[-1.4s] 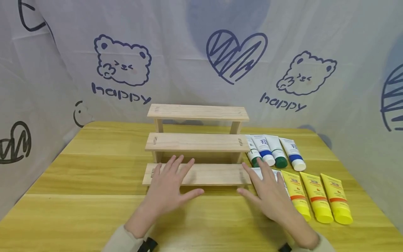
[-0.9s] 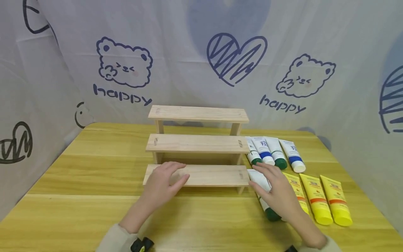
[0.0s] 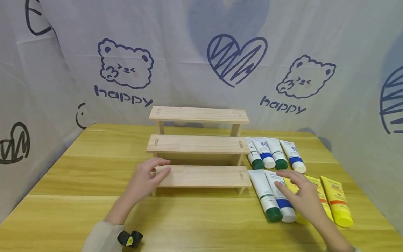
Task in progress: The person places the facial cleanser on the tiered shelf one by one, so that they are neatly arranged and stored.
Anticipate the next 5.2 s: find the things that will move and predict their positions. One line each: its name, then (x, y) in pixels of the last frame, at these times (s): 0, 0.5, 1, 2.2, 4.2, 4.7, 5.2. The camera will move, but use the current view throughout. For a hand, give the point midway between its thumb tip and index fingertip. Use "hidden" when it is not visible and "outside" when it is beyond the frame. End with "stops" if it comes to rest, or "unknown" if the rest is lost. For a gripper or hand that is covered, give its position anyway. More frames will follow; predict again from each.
yellow facial cleanser tube: (338, 201) (338, 201) (338, 201) (338, 201) hidden (334, 176) (315, 156)
left hand: (171, 164) (164, 164) (160, 165) (157, 170) stops
right hand: (269, 175) (282, 178) (296, 178) (324, 190) unknown

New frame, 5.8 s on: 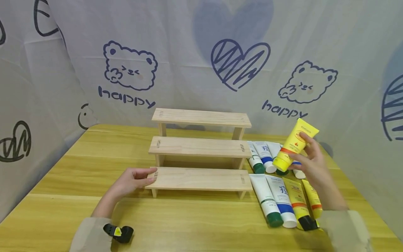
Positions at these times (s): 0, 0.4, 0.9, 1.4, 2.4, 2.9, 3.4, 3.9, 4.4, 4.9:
yellow facial cleanser tube: (294, 146) (282, 138) (266, 131) (250, 122) (227, 102) (217, 97) (209, 95) (204, 94) (193, 93) (179, 92)
right hand: (288, 141) (276, 136) (261, 130) (245, 123) (221, 105) (212, 102) (212, 97) (206, 105) (197, 107) (185, 108)

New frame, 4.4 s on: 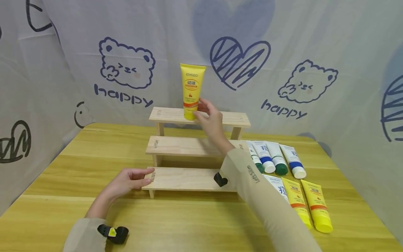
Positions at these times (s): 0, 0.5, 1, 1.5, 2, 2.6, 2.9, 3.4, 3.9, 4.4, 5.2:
yellow facial cleanser tube: (191, 92) (177, 90) (172, 91) stops
right hand: (195, 107) (183, 107) (182, 109) (195, 113) (207, 119) (223, 132) (230, 139) (245, 147) (259, 157) (273, 163) (294, 176)

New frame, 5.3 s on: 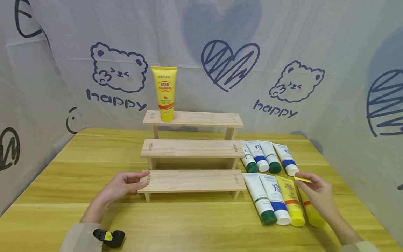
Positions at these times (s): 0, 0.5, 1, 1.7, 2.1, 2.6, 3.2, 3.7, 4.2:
yellow facial cleanser tube: (309, 203) (309, 203) (309, 203) (310, 202) (311, 201) (315, 193) (310, 180) (298, 171) (285, 157)
right hand: (290, 175) (300, 182) (301, 188) (297, 191) (298, 191) (308, 183) (305, 174) (291, 161) (279, 149)

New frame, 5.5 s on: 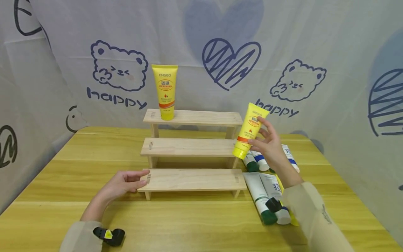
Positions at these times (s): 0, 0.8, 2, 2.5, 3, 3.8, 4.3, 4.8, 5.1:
yellow facial cleanser tube: (249, 131) (230, 108) (205, 94) (195, 92) (191, 92) stops
right hand: (249, 128) (232, 108) (207, 94) (200, 92) (198, 94) (207, 106) (220, 113) (238, 124) (249, 129)

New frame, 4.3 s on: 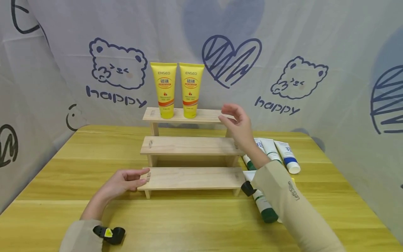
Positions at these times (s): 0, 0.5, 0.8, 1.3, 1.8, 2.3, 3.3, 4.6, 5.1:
yellow facial cleanser tube: (293, 181) (293, 181) (293, 181) (293, 181) (293, 181) (293, 181) (293, 181) (294, 197) (293, 182)
right hand: (220, 112) (238, 122) (250, 127) (267, 141) (278, 158) (285, 172) (281, 186) (285, 183) (285, 168)

